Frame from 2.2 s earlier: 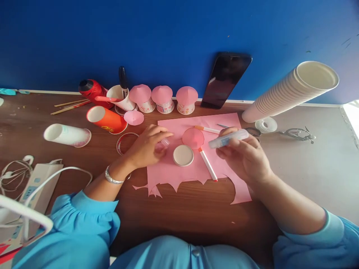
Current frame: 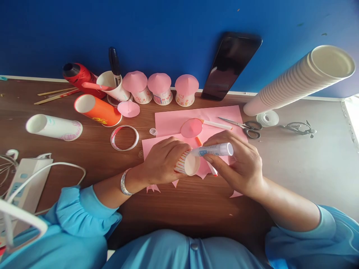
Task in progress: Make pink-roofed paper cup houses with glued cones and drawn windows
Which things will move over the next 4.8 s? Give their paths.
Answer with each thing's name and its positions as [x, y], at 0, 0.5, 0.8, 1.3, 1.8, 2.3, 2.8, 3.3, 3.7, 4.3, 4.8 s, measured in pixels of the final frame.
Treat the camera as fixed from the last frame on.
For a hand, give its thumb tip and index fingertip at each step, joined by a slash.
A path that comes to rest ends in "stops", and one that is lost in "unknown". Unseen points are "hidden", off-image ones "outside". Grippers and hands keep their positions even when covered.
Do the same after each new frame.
white glue tube with blue label: [213, 150] [216, 150] [215, 154] [217, 172] [214, 161] [205, 174] [204, 173] [212, 155] [220, 136] [206, 169] [204, 168]
short white paper cup with red drawings: [188, 164] [184, 158] [181, 154] [181, 149] [180, 147] [185, 152] [188, 156] [189, 161] [184, 156] stops
left hand: [193, 166]/[192, 153] [191, 162]/[188, 145] [191, 159]/[186, 141] [191, 158]/[183, 137] [191, 157]/[182, 139] [192, 160]/[185, 141] [189, 157]/[189, 145] [191, 159]/[192, 151] [192, 162]/[188, 144] [187, 156]/[188, 144] [192, 164]/[189, 146]
right hand: [205, 153]/[204, 152] [206, 152]/[205, 151] [206, 155]/[205, 156] [206, 177]/[203, 165] [205, 164]/[205, 156] [200, 173]/[195, 166] [198, 176]/[194, 167] [202, 157]/[202, 152] [211, 140]/[211, 137] [203, 166]/[197, 162] [203, 165]/[193, 158]

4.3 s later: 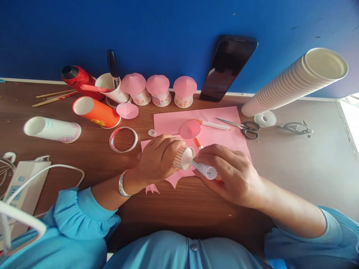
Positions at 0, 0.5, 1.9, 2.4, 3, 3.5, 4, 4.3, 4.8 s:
white glue tube with blue label: [205, 170] [202, 169] [212, 145] [212, 143] [211, 142] [210, 149] [209, 155] [207, 167] [206, 174]
short white paper cup with red drawings: [184, 158] [184, 158] [183, 162] [179, 154] [180, 155] [188, 166] [188, 163] [187, 162] [183, 153]
left hand: [186, 157]/[187, 145] [191, 165]/[188, 147] [189, 167]/[187, 148] [192, 161]/[183, 140] [191, 159]/[185, 141] [192, 166]/[192, 155] [193, 165]/[189, 152] [192, 163]/[190, 153] [187, 159]/[183, 142]
right hand: [201, 167]/[195, 163] [201, 166]/[192, 160] [205, 148]/[204, 149] [205, 146]/[205, 143] [205, 144]/[205, 142] [200, 152]/[202, 150] [202, 157]/[200, 155] [202, 170]/[195, 167] [203, 172]/[195, 172]

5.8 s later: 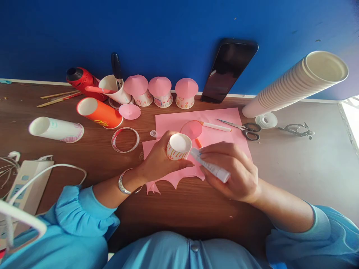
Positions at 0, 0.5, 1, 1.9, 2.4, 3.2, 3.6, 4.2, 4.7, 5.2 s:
white glue tube with blue label: [211, 166] [218, 130] [216, 128] [204, 147] [204, 154] [231, 123] hidden hidden hidden [212, 137]
small clear glue cap: [153, 134] [153, 134] [153, 134] [170, 135] [182, 146] hidden hidden hidden hidden hidden
short white paper cup with red drawings: [179, 147] [184, 152] [178, 155] [178, 155] [178, 155] [178, 155] [178, 155] hidden hidden hidden
pink paper cone roof: [191, 130] [191, 130] [191, 130] [191, 130] [191, 130] [191, 130] [189, 130] [181, 159] stops
left hand: [196, 164]/[182, 142] [192, 172]/[187, 142] [164, 136]/[160, 121] [173, 137]/[166, 131] [185, 150]/[180, 143] [176, 152]/[174, 120] [181, 177]/[182, 139] unknown
right hand: [203, 163]/[199, 158] [215, 131]/[221, 127] [216, 128]/[214, 124] [204, 152]/[201, 141] [208, 159]/[200, 152] [225, 127]/[223, 119] [206, 134]/[201, 128] [197, 149]/[195, 142] [188, 145]/[189, 142] [177, 176]/[172, 146]

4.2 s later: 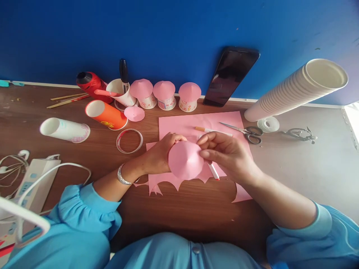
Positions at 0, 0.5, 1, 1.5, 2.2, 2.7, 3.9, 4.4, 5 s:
right hand: [200, 151]/[199, 145] [191, 147]/[192, 145] [181, 177]/[176, 148] [180, 166]/[173, 154] [188, 171]/[184, 141] [228, 137]/[227, 122] [183, 168]/[176, 149] [182, 167]/[176, 149] [180, 165]/[173, 158]

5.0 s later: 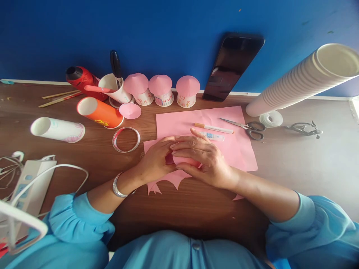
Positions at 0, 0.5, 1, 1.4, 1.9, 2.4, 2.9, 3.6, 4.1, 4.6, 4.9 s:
short white paper cup with red drawings: hidden hidden hidden hidden hidden hidden hidden [194, 153] [200, 164] [197, 171] [198, 169]
pink paper cone roof: [185, 159] [187, 158] [189, 155] [195, 157] [195, 156] [193, 155] [188, 155] [176, 142] [186, 146] [186, 159] [186, 156]
left hand: [187, 161]/[190, 147] [187, 161]/[189, 152] [191, 178]/[195, 126] [207, 163]/[215, 147] [207, 159]/[213, 156] [206, 160]/[212, 155] [191, 178]/[194, 134] [196, 165]/[183, 136] [207, 177]/[190, 150] [205, 182]/[187, 150] [198, 178]/[187, 148]
right hand: [178, 165]/[171, 157] [179, 162]/[173, 138] [211, 155]/[226, 113] [216, 144]/[227, 111] [215, 143]/[224, 112] [215, 144]/[226, 110] [224, 150]/[232, 125] [198, 173]/[201, 138] [193, 185]/[197, 148] [187, 182]/[190, 152] [189, 183]/[190, 152]

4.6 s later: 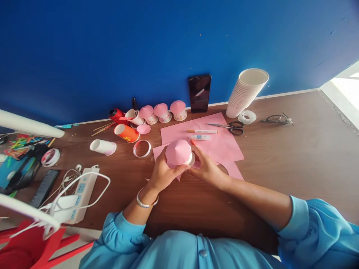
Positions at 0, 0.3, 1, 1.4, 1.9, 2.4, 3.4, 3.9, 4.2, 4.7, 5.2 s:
short white paper cup with red drawings: [187, 159] [188, 157] [184, 155] [184, 154] [185, 154] [185, 155] [180, 153] [182, 156] [183, 158] [179, 154] [181, 155]
pink paper cone roof: [178, 152] [179, 150] [174, 146] [176, 141] [175, 143] [174, 147] [170, 143] [173, 146] [174, 149] [171, 142] [175, 143]
left hand: [191, 164]/[179, 146] [187, 162]/[180, 145] [182, 160]/[181, 149] [175, 158]/[179, 144] [175, 159]/[179, 143] [182, 162]/[182, 149] [176, 158]/[177, 142] [177, 160]/[181, 146] [178, 162]/[182, 148] [175, 157]/[178, 149] [176, 159]/[179, 151]

